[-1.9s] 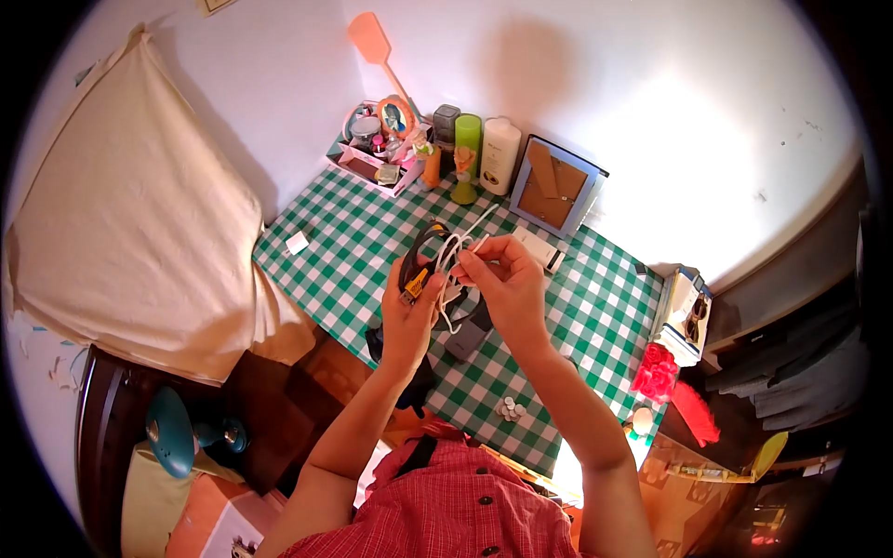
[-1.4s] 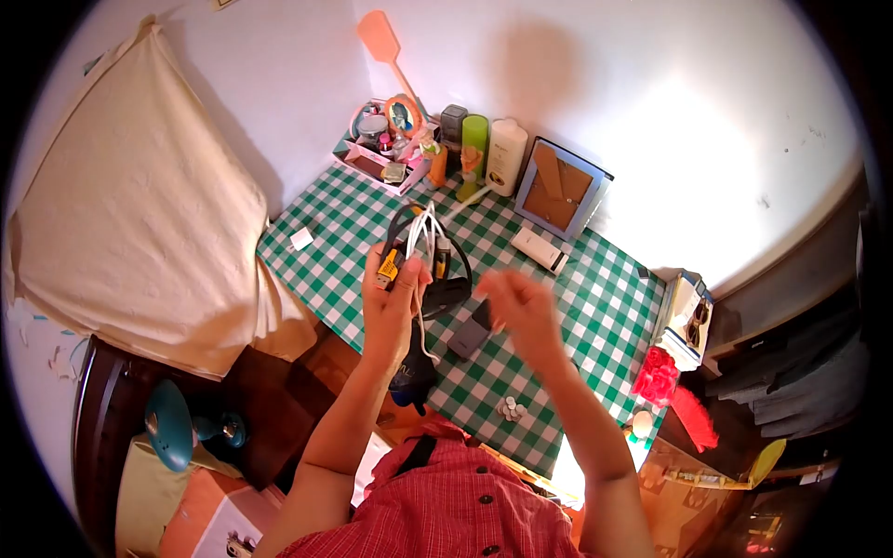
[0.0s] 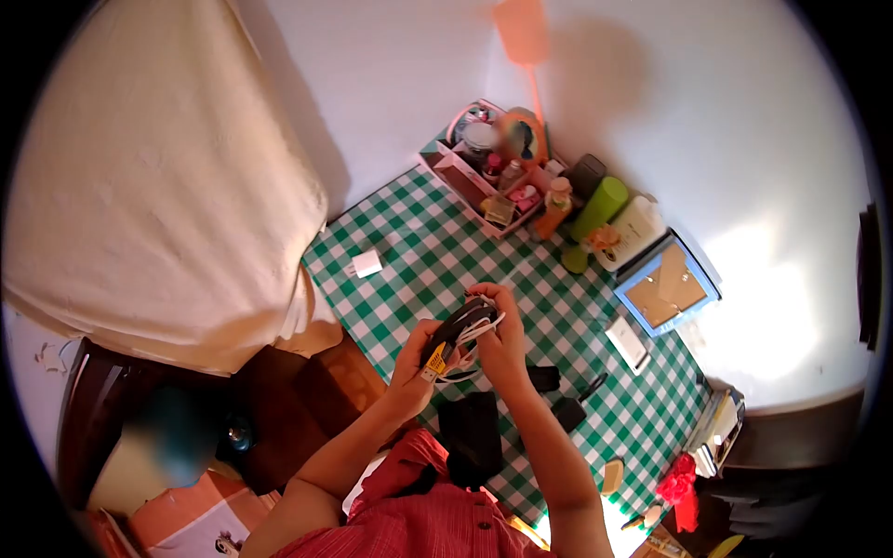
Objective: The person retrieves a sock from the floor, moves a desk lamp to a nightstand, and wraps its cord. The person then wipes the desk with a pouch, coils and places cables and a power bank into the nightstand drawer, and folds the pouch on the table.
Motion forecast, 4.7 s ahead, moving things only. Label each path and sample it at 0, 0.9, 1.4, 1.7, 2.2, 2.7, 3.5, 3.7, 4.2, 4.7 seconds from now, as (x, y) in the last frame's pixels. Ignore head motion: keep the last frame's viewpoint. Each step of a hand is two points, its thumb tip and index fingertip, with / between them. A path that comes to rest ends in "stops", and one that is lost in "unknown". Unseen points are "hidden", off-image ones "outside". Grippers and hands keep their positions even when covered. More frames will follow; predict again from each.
bundle of coiled black and white cables: (460, 339) (332, 391) (345, 396) (329, 413) (322, 449) (326, 448) (311, 444) (320, 459) (321, 484) (332, 474)
left hand: (452, 358)/(453, 336) (302, 388)/(307, 384) (320, 380)/(325, 375) (310, 397)/(312, 391) (304, 469)/(310, 462) (331, 478)/(329, 478) (335, 482)/(352, 477) (317, 477)/(326, 468) (320, 490)/(325, 484) (303, 460)/(304, 451)
right hand: (478, 317)/(475, 294) (325, 371)/(328, 365) (338, 384)/(347, 372) (326, 396)/(330, 396) (320, 434)/(322, 435) (325, 434)/(326, 433) (310, 429)/(309, 429) (316, 446)/(314, 446) (319, 476)/(323, 476) (329, 464)/(327, 462)

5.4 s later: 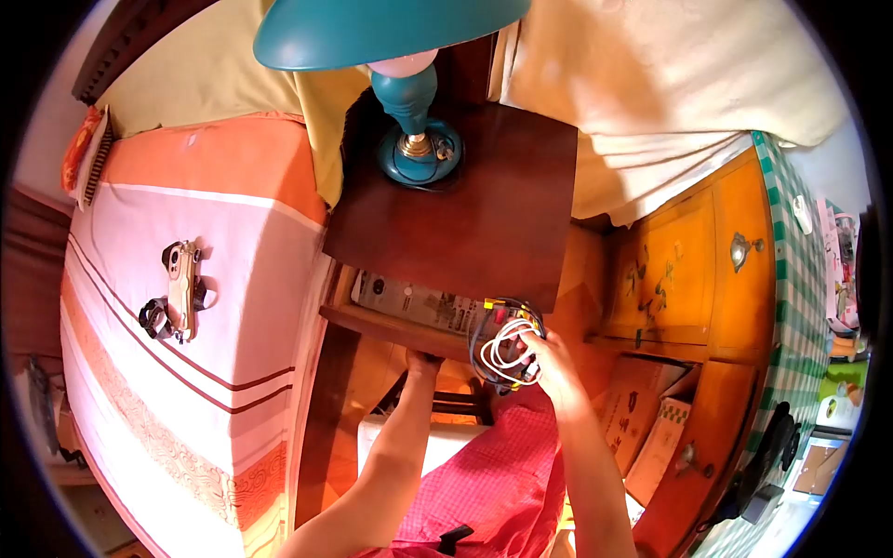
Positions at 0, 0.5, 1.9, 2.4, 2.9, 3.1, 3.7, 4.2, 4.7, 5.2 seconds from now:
bundle of coiled black and white cables: (507, 346) (440, 360) (426, 305) (424, 304) (422, 302) (422, 302) hidden hidden hidden hidden
dark wooden nightstand drawer: (416, 332) (418, 334) (418, 334) (418, 334) (414, 334) (413, 335) (434, 289) hidden hidden hidden
left hand: (410, 332)/(424, 326) (418, 348)/(449, 350) (386, 270)/(387, 273) (391, 303)/(383, 274) (387, 327)/(356, 322) (383, 327)/(357, 321) (378, 266)/(366, 266) (455, 312)/(435, 293) (646, 383)/(656, 368) (543, 357)/(553, 353)
right hand: (522, 331)/(512, 326) (438, 341)/(433, 345) (441, 300)/(469, 282) (448, 339)/(451, 306) (472, 357)/(473, 299) (469, 363)/(472, 301) (484, 303)/(474, 281) (582, 343)/(586, 328) (767, 452)/(779, 441) (785, 447)/(801, 418)

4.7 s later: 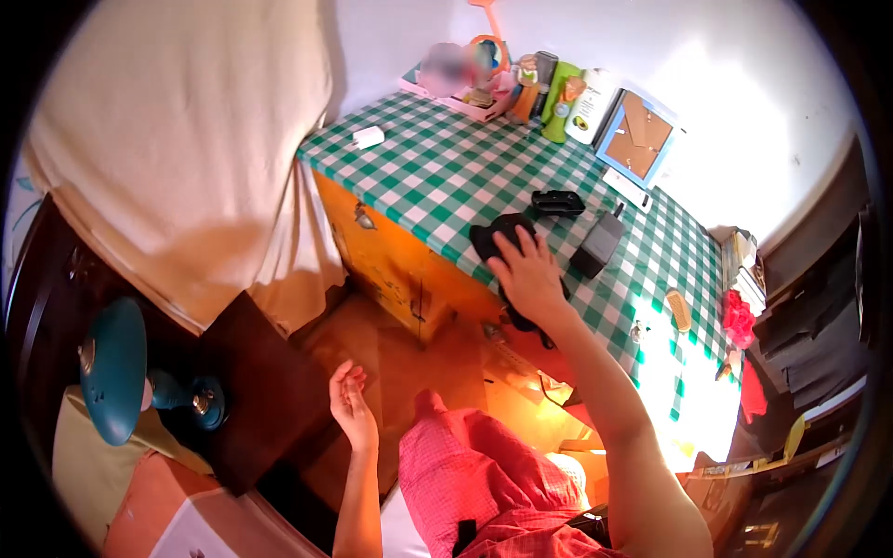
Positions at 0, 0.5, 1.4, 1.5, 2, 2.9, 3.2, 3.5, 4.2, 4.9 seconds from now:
small black plastic case: (558, 204) (546, 202) (320, 420) (319, 415) (301, 418) (233, 449) stops
gray power bank: (597, 244) (597, 244) (597, 244) (597, 244) (597, 244) (597, 244) (597, 244) (591, 254) (459, 253) (368, 414)
left hand: (349, 378)/(351, 363) (348, 416)/(349, 408) (293, 448)/(296, 438) (299, 450)/(303, 442) (299, 436)/(274, 422) (242, 457)/(221, 459) (238, 462)/(215, 470) (258, 460)/(235, 458) (291, 458)/(280, 442) (292, 457)/(300, 450)
right hand: (504, 259)/(507, 239) (558, 207)/(539, 183) (326, 428)/(307, 401) (324, 424)/(306, 398) (310, 426)/(284, 400) (338, 415)/(320, 393) (541, 257)/(546, 230) (583, 227)/(612, 216) (469, 266)/(470, 198) (363, 422)/(351, 385)

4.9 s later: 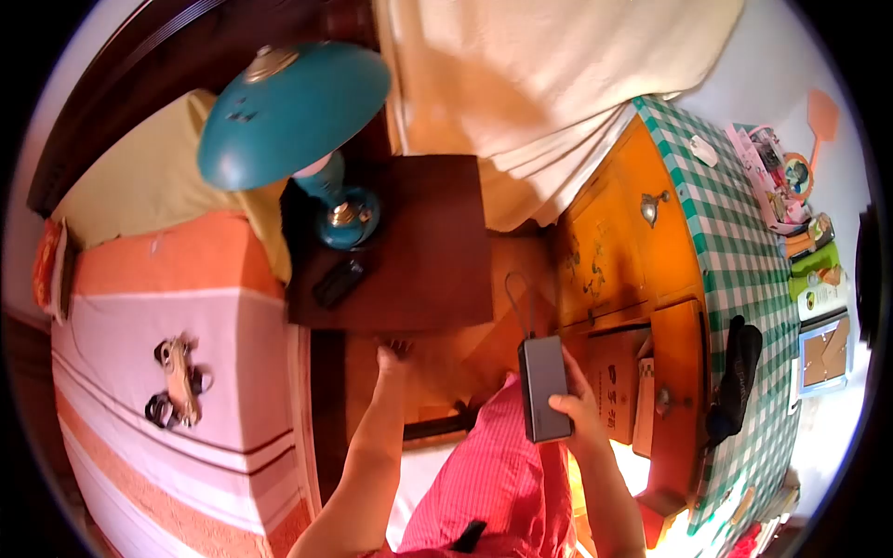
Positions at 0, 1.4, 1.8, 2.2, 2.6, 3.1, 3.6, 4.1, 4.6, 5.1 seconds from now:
dark wooden nightstand drawer: (398, 336) (386, 370) (386, 368) (390, 385) (390, 393) (393, 395) (393, 394) (394, 395) (391, 359) (389, 333)
gray power bank: (544, 388) (442, 368) (446, 362) (444, 359) (425, 349) (426, 345) (430, 345) (424, 346) (426, 334) hidden
left hand: (379, 331)/(388, 329) (369, 373)/(384, 364) (387, 360)/(367, 365) (394, 378)/(383, 382) (394, 388)/(385, 390) (393, 387)/(386, 389) (394, 388)/(386, 389) (394, 389)/(384, 390) (387, 353)/(388, 357) (391, 340)/(377, 307)
right hand: (553, 401)/(552, 348) (441, 373)/(445, 346) (443, 368)/(454, 341) (439, 366)/(455, 338) (430, 368)/(436, 329) (424, 364)/(437, 328) (419, 359)/(441, 329) (417, 354)/(439, 332) (453, 352)/(435, 316) (450, 313)/(440, 277)

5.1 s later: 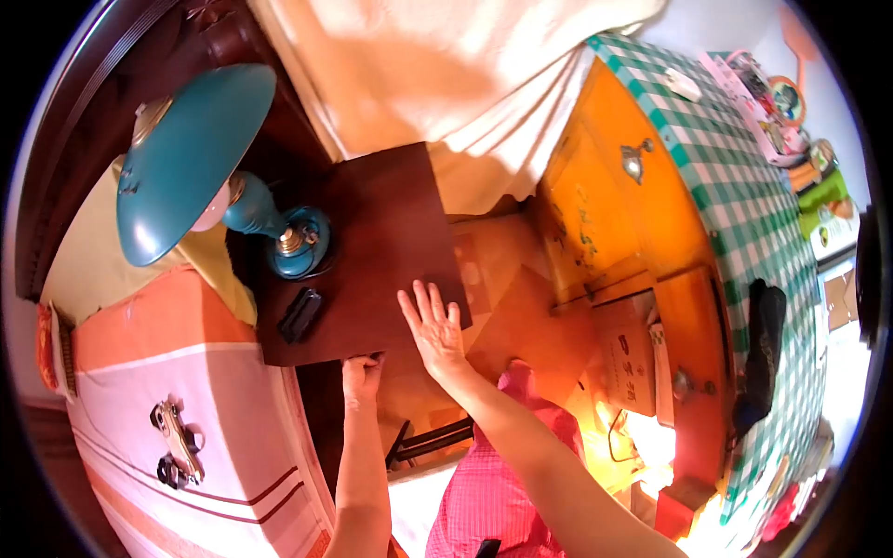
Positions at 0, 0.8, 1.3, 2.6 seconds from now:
left hand: (372, 361)/(352, 328) (483, 403)/(494, 393) (499, 433)/(500, 427) (759, 315)/(773, 303)
right hand: (426, 324)/(404, 289) (752, 348)/(769, 318) (757, 355)/(770, 319) (787, 364)/(794, 336)

